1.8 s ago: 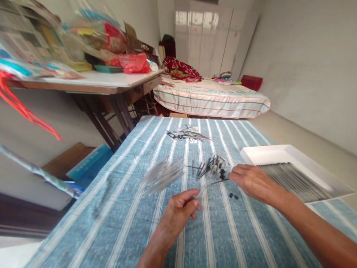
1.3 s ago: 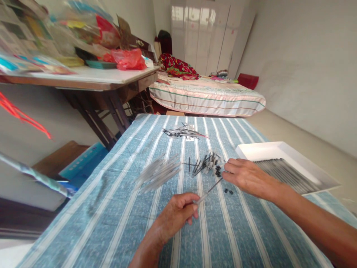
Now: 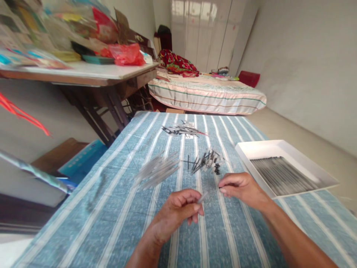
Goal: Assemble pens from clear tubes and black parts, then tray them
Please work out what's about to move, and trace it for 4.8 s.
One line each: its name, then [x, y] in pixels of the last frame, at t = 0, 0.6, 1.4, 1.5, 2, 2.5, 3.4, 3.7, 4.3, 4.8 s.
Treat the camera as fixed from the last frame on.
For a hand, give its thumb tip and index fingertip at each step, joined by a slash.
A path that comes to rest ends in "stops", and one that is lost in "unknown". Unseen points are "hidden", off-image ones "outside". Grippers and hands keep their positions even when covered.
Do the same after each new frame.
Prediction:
clear pen tube: [201, 199] [203, 201] [208, 207] [211, 210] [214, 217] [209, 215] [201, 208] stops
small black end plug: [220, 188] [212, 192] [216, 202] hidden hidden hidden [209, 203] stops
left hand: [202, 206]/[203, 204] [203, 209]/[205, 206] [209, 212]/[208, 219] [211, 215]/[208, 223] [215, 225]/[209, 232] [211, 220]/[205, 230] [202, 212]/[200, 221] [201, 212]/[201, 222] [200, 215]/[200, 223] [200, 215]/[199, 223]
right hand: [221, 190]/[219, 190] [212, 194]/[211, 194] [217, 203]/[215, 205] [219, 207]/[217, 208] [221, 216]/[219, 213] [216, 210]/[212, 205] [208, 205]/[209, 206] [209, 208]/[209, 207] stops

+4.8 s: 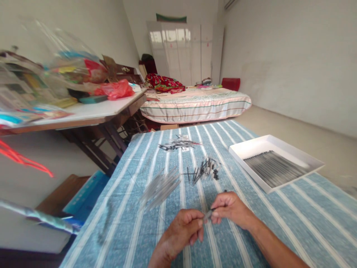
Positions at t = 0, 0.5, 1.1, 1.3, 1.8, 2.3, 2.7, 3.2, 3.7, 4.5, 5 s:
clear pen tube: [206, 217] [206, 219] [208, 221] [206, 219] [202, 217] [204, 214] [204, 211] [205, 213] [204, 214] [204, 213] [199, 203]
small black end plug: [211, 211] [212, 213] [215, 215] [213, 213] hidden hidden hidden hidden hidden hidden [202, 194]
left hand: [206, 222]/[207, 230] [205, 224]/[207, 231] [206, 226]/[209, 233] [205, 225]/[208, 231] [201, 222]/[204, 228] [202, 220]/[205, 225] [203, 218]/[205, 224] [203, 219]/[206, 225] [204, 221]/[207, 223] [203, 219]/[205, 222] [200, 208]/[199, 212]
right hand: [212, 215]/[213, 212] [213, 217]/[214, 214] [216, 222]/[216, 216] [214, 220]/[214, 215] [208, 214]/[213, 217] [208, 208]/[214, 214] [208, 204]/[214, 212] [208, 206]/[214, 214] [208, 209]/[211, 212] [207, 206]/[215, 212] [209, 201]/[209, 205]

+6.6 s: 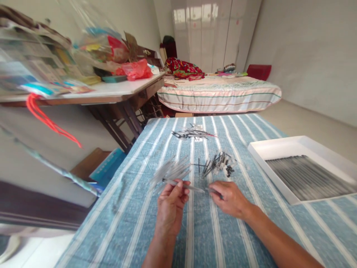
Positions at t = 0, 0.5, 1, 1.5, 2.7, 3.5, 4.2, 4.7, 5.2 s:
clear pen tube: [183, 185] [188, 188] [188, 189] [188, 190] [268, 166] hidden hidden hidden hidden
clear pen cap with black clip: [215, 192] [211, 196] [203, 194] [203, 195] hidden hidden hidden hidden hidden
left hand: [184, 183]/[182, 183] [186, 184]/[184, 184] [190, 186]/[187, 185] [191, 187]/[187, 187] [200, 186]/[197, 185] [204, 190]/[201, 191] [176, 186]/[176, 178] [178, 189]/[177, 182] [180, 185]/[180, 179]
right hand: [214, 191]/[211, 195] [209, 198]/[207, 202] [206, 198]/[203, 201] [206, 198]/[205, 203] [276, 164]/[273, 168] [322, 174]/[321, 176] [230, 172]/[226, 172] [234, 172]/[228, 170] [230, 173]/[225, 171]

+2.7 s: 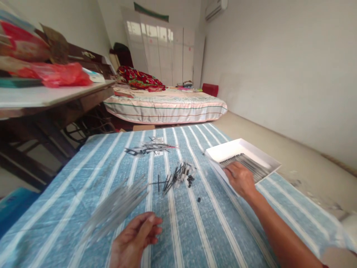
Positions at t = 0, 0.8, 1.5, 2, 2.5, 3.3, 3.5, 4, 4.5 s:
bunch of black pen parts: [177, 176] [177, 176] [177, 176] [177, 176] [177, 176] [183, 176] [187, 175] [192, 179] [192, 197]
left hand: [156, 216]/[154, 215] [162, 219]/[161, 220] [126, 226]/[128, 215] [130, 229]/[131, 219] [133, 222]/[134, 214] unknown
right hand: [225, 169]/[224, 173] [255, 169]/[255, 171] [192, 186]/[188, 187] [195, 185]/[191, 185] [192, 188]/[188, 187] [197, 179]/[195, 174] [197, 178]/[195, 173] [199, 178]/[196, 173] [198, 179]/[194, 177]

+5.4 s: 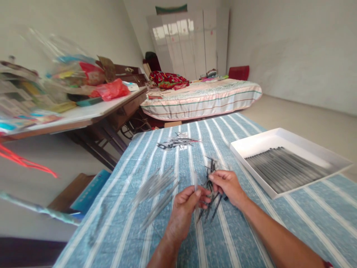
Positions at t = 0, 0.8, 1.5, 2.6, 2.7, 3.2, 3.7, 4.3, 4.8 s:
thin black ink refill: [208, 177] [213, 177] [206, 184] hidden hidden hidden hidden hidden hidden
left hand: [201, 191]/[208, 193] [194, 199]/[191, 209] [196, 200]/[194, 210] [197, 194]/[202, 197] [197, 194]/[201, 200] [201, 197]/[203, 207] [201, 198]/[204, 208] stops
right hand: [209, 176]/[210, 183] [223, 166]/[223, 168] [214, 175]/[214, 178] [222, 182]/[221, 184] [221, 180]/[221, 181] [214, 178]/[210, 177] [212, 177]/[210, 176] [209, 186]/[207, 183] [208, 187]/[207, 184]

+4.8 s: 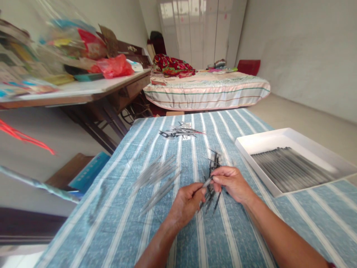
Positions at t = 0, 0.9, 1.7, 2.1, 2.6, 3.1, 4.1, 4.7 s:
clear pen tube: [206, 184] [204, 187] [204, 190] [206, 191] [206, 192] [206, 192] [197, 184] [185, 182]
small black end plug: [211, 178] hidden hidden hidden hidden hidden [202, 174] [180, 164]
left hand: [205, 189]/[208, 201] [206, 193]/[205, 205] [203, 196]/[202, 207] [204, 196]/[203, 206] [204, 197]/[203, 207] [205, 197]/[204, 207] [198, 187]/[197, 188] [191, 176]/[185, 179]
right hand: [213, 178]/[211, 175] [211, 184]/[210, 182] [210, 185]/[210, 187] [210, 183]/[216, 192] [209, 183]/[217, 193] [209, 185]/[218, 193] [218, 171]/[221, 177] [212, 189]/[214, 188]

